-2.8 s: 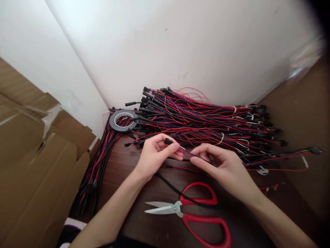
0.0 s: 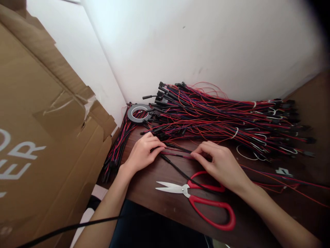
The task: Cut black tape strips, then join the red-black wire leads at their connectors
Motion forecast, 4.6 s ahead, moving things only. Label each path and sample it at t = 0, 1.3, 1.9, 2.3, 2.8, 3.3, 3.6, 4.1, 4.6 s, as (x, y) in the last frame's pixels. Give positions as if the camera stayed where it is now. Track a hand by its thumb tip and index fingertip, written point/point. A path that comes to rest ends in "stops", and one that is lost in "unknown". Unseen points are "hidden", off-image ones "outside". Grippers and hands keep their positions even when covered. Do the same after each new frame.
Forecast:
left hand: (164, 148)/(167, 150) (168, 150)/(172, 152) (167, 150)/(171, 152) (164, 150)/(169, 152) (168, 152)/(171, 154) (173, 152)/(174, 153) (171, 151)/(172, 151) (170, 153)/(170, 151) (166, 152)/(170, 148)
right hand: (192, 152)/(195, 160) (197, 155)/(192, 158) (195, 159)/(192, 165) (192, 159)/(189, 163) (195, 158)/(190, 158) (185, 155)/(179, 153) (186, 153)/(182, 155) (188, 152)/(186, 157) (186, 152)/(184, 155)

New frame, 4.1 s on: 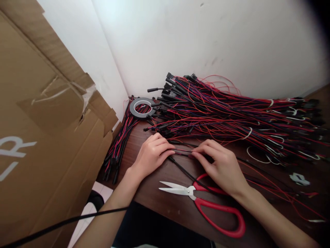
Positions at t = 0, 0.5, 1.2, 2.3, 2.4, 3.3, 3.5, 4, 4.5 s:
red-black wire lead with connectors: (185, 152) (183, 150) (183, 152) (187, 151) (186, 150) (183, 148) (190, 147) (189, 145) (185, 145)
left hand: (175, 151)/(175, 149) (171, 150)/(175, 146) (174, 149)/(176, 152) (170, 147)/(176, 149) (169, 146)/(176, 148) (178, 145)/(181, 147) (189, 145)/(191, 147) (182, 142)/(183, 144) (173, 145)/(176, 142)
right hand: (195, 151)/(193, 156) (193, 151)/(190, 154) (193, 151)/(189, 152) (199, 154)/(199, 160) (197, 154)/(198, 160) (190, 151)/(184, 146) (193, 149)/(189, 151) (199, 148)/(196, 151) (195, 148)/(192, 153)

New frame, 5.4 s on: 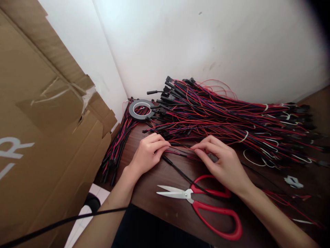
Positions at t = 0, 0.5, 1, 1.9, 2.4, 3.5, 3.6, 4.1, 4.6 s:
left hand: (169, 145)/(171, 148) (169, 145)/(172, 149) (170, 145)/(173, 149) (172, 147)/(176, 151) (170, 146)/(176, 150) (168, 144)/(172, 146) (168, 144)/(172, 146) (168, 144)/(170, 146) (176, 149)/(179, 152)
right hand: (196, 149)/(192, 151) (197, 156)/(190, 159) (197, 152)/(192, 156) (190, 151)/(184, 153) (194, 151)/(190, 154) (204, 153)/(200, 155) (203, 152)/(200, 154) (200, 151)/(201, 157) (187, 157)/(181, 151)

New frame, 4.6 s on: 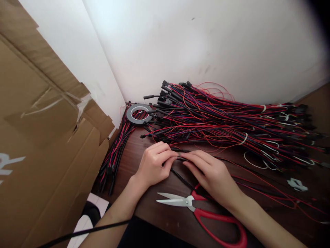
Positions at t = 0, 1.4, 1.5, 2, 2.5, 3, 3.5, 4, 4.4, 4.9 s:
left hand: (176, 155)/(178, 157) (166, 151)/(167, 152) (166, 153)/(167, 152) (162, 152)/(165, 151) (162, 157)/(163, 154) (162, 157)/(160, 157) (162, 157)/(160, 157) (161, 157)/(162, 156) (161, 158)/(162, 155) (159, 156)/(161, 150)
right hand: (187, 162)/(180, 156) (192, 158)/(192, 164) (192, 159)/(191, 164) (191, 159)/(189, 163) (190, 161)/(188, 165) (190, 160)/(189, 164) (190, 160)/(190, 164) (191, 161)/(191, 167) stops

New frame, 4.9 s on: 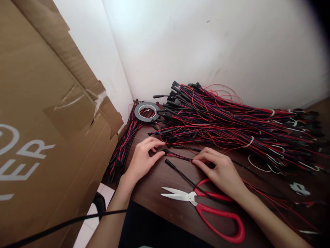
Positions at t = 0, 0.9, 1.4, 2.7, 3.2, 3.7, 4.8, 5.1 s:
red-black wire lead with connectors: (183, 158) (197, 157) (200, 154) (222, 153) (218, 153) (214, 147) (216, 148) (218, 150)
small black tape strip: hidden hidden hidden outside (248, 152) (216, 137) (233, 141) (234, 144)
left hand: (165, 152)/(167, 147) (201, 155)/(196, 154) (200, 151)/(200, 155) (209, 135)/(208, 141) (207, 135)/(205, 141) (208, 135)/(208, 144) (207, 133)/(205, 137) (208, 134)/(206, 138)
right hand: (194, 159)/(194, 164) (202, 158)/(201, 161) (204, 156)/(203, 159) outside (265, 155)/(258, 156) (220, 138)/(219, 131) (227, 142)/(238, 132) (228, 145)/(240, 136)

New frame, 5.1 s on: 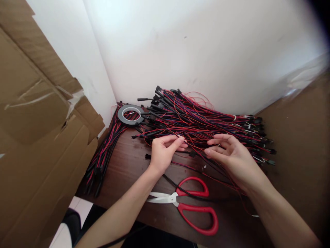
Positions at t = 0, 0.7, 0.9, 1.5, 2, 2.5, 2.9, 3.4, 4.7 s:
small black tape strip: (209, 146) hidden hidden hidden (204, 143) (208, 148) (193, 137) (188, 142) (189, 143)
left hand: (188, 137)/(186, 141) (192, 140)/(190, 143) (192, 140)/(191, 144) (191, 141)/(190, 144) (190, 140)/(190, 144) (188, 138)/(191, 142) (187, 137)/(187, 141) (192, 140)/(189, 144) (195, 142)/(190, 145)
right hand: (204, 147)/(214, 138) (195, 152)/(194, 153) (195, 153)/(195, 154) (197, 151)/(200, 154) (198, 149)/(210, 144) (196, 156)/(210, 149) (192, 137)/(195, 137) (188, 142)/(193, 143) (188, 144)/(193, 144)

